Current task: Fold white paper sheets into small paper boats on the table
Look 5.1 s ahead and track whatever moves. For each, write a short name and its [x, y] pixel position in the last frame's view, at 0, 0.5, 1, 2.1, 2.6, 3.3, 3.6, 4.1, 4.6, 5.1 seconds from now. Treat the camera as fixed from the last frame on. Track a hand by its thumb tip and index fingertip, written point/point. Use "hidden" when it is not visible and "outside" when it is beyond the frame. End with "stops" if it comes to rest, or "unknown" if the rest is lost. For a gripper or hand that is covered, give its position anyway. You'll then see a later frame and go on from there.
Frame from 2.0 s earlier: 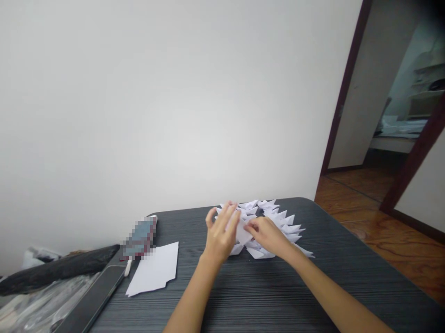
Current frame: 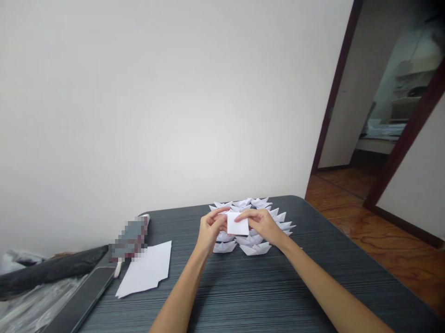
folded white paper sheet: [238, 224] [238, 223] [242, 229] [241, 236] [236, 239] [240, 224] [242, 229] [238, 221] stops
left hand: [227, 216]/[232, 213] [232, 217]/[235, 225] [237, 225]/[240, 233] [240, 227]/[238, 238] [236, 222]/[234, 235] [234, 220]/[237, 209] [236, 225]/[238, 220] [232, 221]/[233, 219] stops
right hand: [242, 220]/[235, 222] [245, 220]/[235, 221] [243, 215]/[236, 217] [237, 225]/[240, 233] [236, 227]/[243, 237] [240, 214]/[245, 225] [240, 216]/[243, 227] [240, 219]/[238, 218] [240, 213]/[241, 215] [243, 211]/[248, 215]

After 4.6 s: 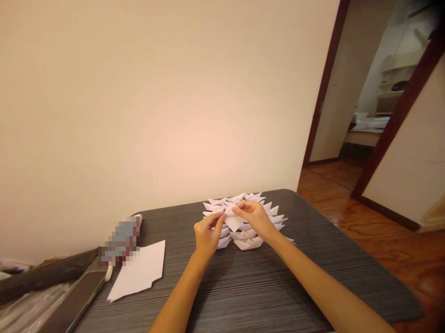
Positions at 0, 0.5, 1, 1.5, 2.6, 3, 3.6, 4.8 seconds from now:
left hand: [225, 218]/[225, 216] [227, 217]/[226, 216] [229, 222]/[231, 215] [225, 217]/[231, 213] [230, 219]/[232, 221] [231, 219]/[233, 221] [224, 220]/[230, 221] [230, 220]/[233, 230]
right hand: [233, 210]/[234, 211] [235, 207]/[241, 211] [236, 207]/[241, 212] [237, 206]/[241, 211] [232, 211]/[238, 217] [232, 214]/[232, 213] [239, 207]/[235, 219] [246, 225]/[236, 227]

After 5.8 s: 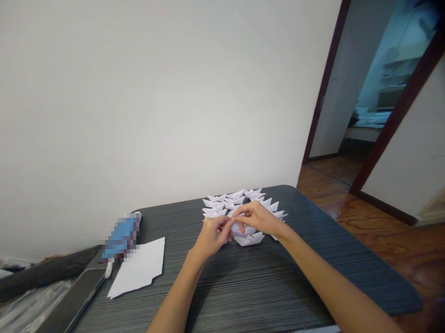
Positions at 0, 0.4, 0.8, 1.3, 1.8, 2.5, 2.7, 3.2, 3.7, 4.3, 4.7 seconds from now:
folded white paper sheet: [236, 225] [234, 219] [234, 210] [232, 207] [229, 209] [223, 216] [223, 217] [225, 211] [225, 213] [224, 214] [226, 219]
left hand: [234, 222]/[237, 228] [224, 217]/[228, 225] [231, 220]/[231, 215] [232, 217]/[231, 210] [221, 209]/[220, 206] [219, 210]/[223, 208] [221, 211]/[224, 209] [229, 219]/[226, 201] [219, 219]/[225, 201] [214, 206]/[220, 201] [221, 209]/[222, 211]
right hand: [234, 218]/[232, 223] [236, 211]/[234, 219] [231, 217]/[226, 210] [232, 214]/[226, 197] [237, 213]/[225, 198] [222, 217]/[223, 222] [224, 218]/[225, 223] [230, 218]/[235, 225] [234, 211]/[225, 207] [237, 211]/[229, 214] [228, 214]/[227, 209]

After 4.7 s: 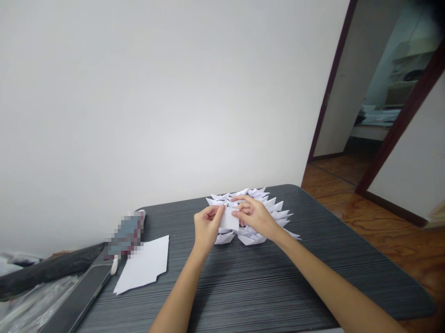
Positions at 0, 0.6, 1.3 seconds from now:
left hand: [225, 208]/[226, 210] [236, 218]/[234, 223] [223, 208]/[224, 218]
right hand: [233, 214]/[231, 209] [234, 210]/[235, 217] [233, 211]/[235, 218]

